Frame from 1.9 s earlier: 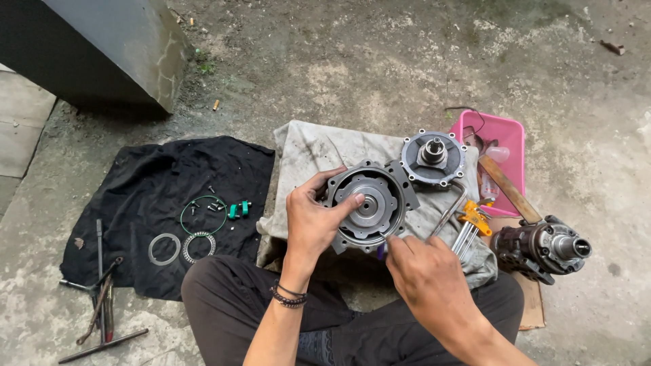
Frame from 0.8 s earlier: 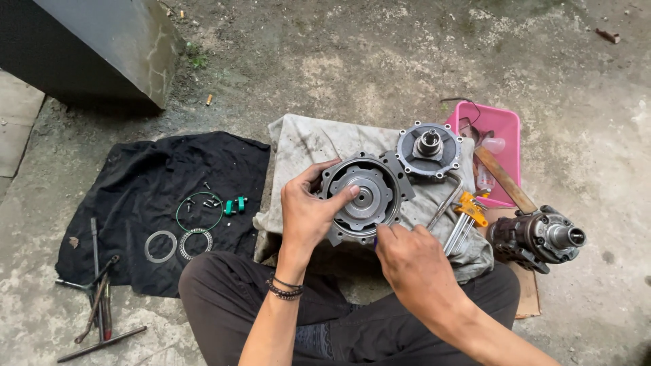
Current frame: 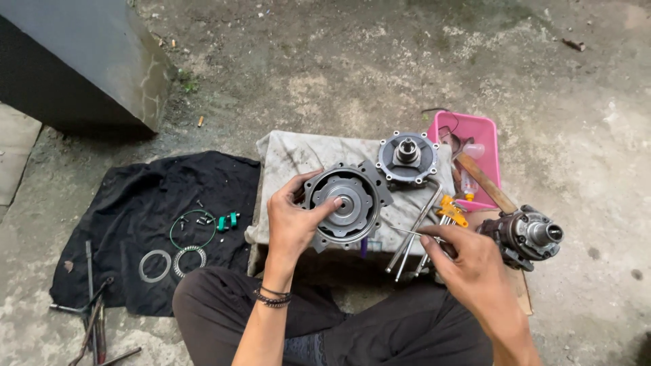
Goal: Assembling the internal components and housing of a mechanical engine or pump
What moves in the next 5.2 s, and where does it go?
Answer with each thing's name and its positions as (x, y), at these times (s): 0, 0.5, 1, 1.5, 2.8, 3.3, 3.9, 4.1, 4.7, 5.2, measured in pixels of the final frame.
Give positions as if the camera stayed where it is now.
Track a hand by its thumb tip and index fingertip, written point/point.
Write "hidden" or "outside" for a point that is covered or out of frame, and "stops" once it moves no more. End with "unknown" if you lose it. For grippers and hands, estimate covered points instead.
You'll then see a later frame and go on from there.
left hand: (339, 203)/(324, 173) (343, 198)/(324, 173) (305, 177)/(321, 173) (311, 178)/(319, 171) stops
right hand: (423, 240)/(421, 224) (388, 238)/(390, 200) (340, 222)/(350, 174) (346, 221)/(342, 181) (359, 217)/(337, 189) (359, 213)/(332, 185) (340, 219)/(353, 180) (343, 215)/(351, 182) (339, 217)/(351, 187) (367, 201)/(355, 179)

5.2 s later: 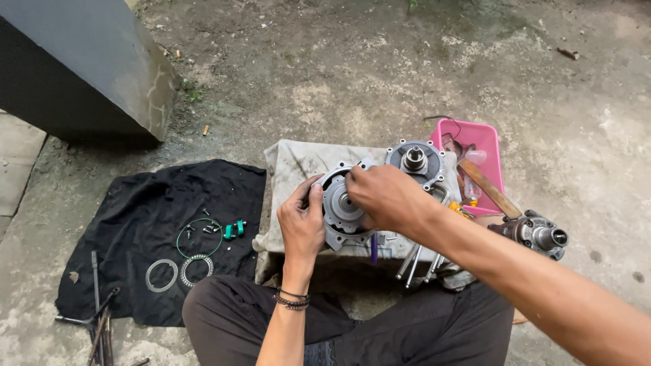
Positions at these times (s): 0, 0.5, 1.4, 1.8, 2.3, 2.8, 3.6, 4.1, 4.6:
thin metal rod: hidden hidden hidden hidden hidden hidden (438, 209) (394, 192) hidden
left hand: (318, 188)/(326, 180) (318, 188)/(326, 179) (322, 189)/(329, 181) (325, 188)/(331, 180) (324, 186)/(329, 179) (364, 196)/(330, 175) stops
right hand: (373, 208)/(360, 186) (365, 226)/(359, 193) (362, 232)/(361, 197) (391, 233)/(387, 217) (388, 227)/(393, 224) (394, 237)/(403, 228) (452, 222)/(450, 211) (410, 214)/(403, 208) (401, 218)/(394, 214)

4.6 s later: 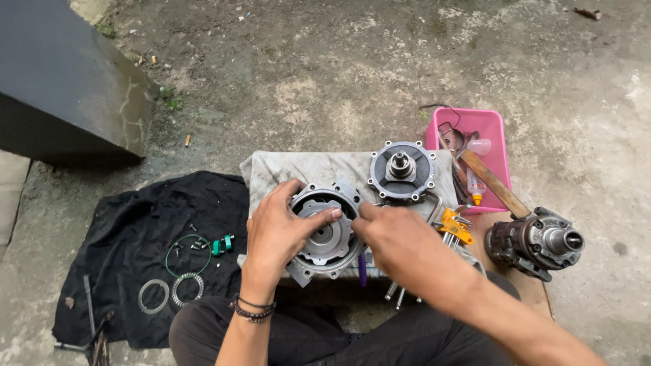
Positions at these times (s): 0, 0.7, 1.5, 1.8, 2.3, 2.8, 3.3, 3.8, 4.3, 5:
thin metal rod: hidden hidden (419, 247) (365, 234) (362, 232) (363, 226) (364, 228) (335, 302) stops
left hand: (339, 215)/(302, 196) (338, 211)/(302, 196) (325, 206)/(309, 192) (324, 205)/(310, 192) (323, 205)/(306, 190) (324, 205)/(306, 190) (329, 209)/(312, 175) (326, 230)/(315, 197) (299, 210)/(296, 186) (281, 201)/(302, 190)
right hand: (378, 242)/(370, 238) (408, 242)/(402, 228) (426, 258)/(422, 242) (383, 255)/(378, 237) (377, 255)/(373, 239) (375, 250)/(370, 235) (383, 253)/(379, 240) (374, 280)/(371, 255) (395, 257)/(394, 238) (326, 247)/(332, 204)

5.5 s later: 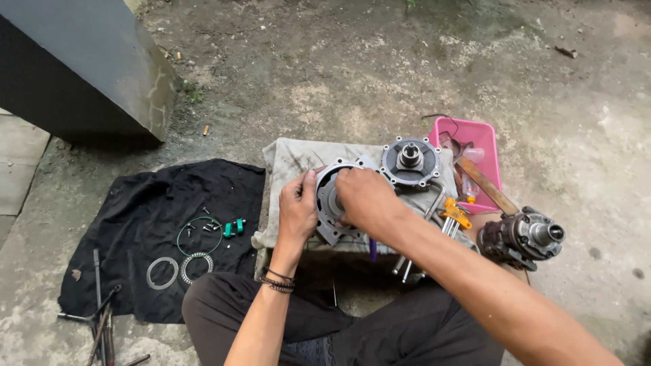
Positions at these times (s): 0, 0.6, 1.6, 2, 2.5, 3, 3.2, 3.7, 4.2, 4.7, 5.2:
round metal housing with inner rotor: (346, 199) (347, 200) (347, 200) (341, 199) (349, 197) (347, 198) (351, 203) (354, 234) (358, 233) stops
left hand: (312, 172)/(326, 169) (315, 172)/(327, 171) (320, 180)/(327, 171) (321, 181)/(321, 167) (332, 187)/(326, 172) (337, 178)/(330, 170) (340, 180)/(336, 171) (348, 225)/(352, 203) (354, 226)/(355, 202) (360, 224)/(361, 201) (355, 221)/(354, 198)
right hand: (338, 219)/(349, 187) (325, 197)/(350, 189) (326, 199)/(352, 183) (338, 205)/(346, 178) (359, 174)/(364, 169) (350, 175)/(357, 169) (355, 179)/(360, 173) (365, 227)/(369, 204) (373, 229)/(374, 201) (386, 238)/(385, 198) (384, 233)/(387, 199)

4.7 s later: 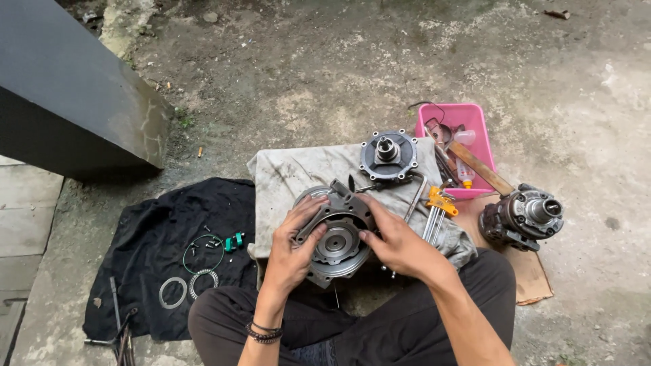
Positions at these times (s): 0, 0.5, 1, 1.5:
left hand: (329, 226)/(329, 202) (325, 223)/(323, 201) (318, 224)/(316, 197) (330, 224)/(326, 200)
right hand: (359, 236)/(356, 196) (357, 231)/(356, 197) (347, 238)/(347, 212) (360, 222)/(341, 211)

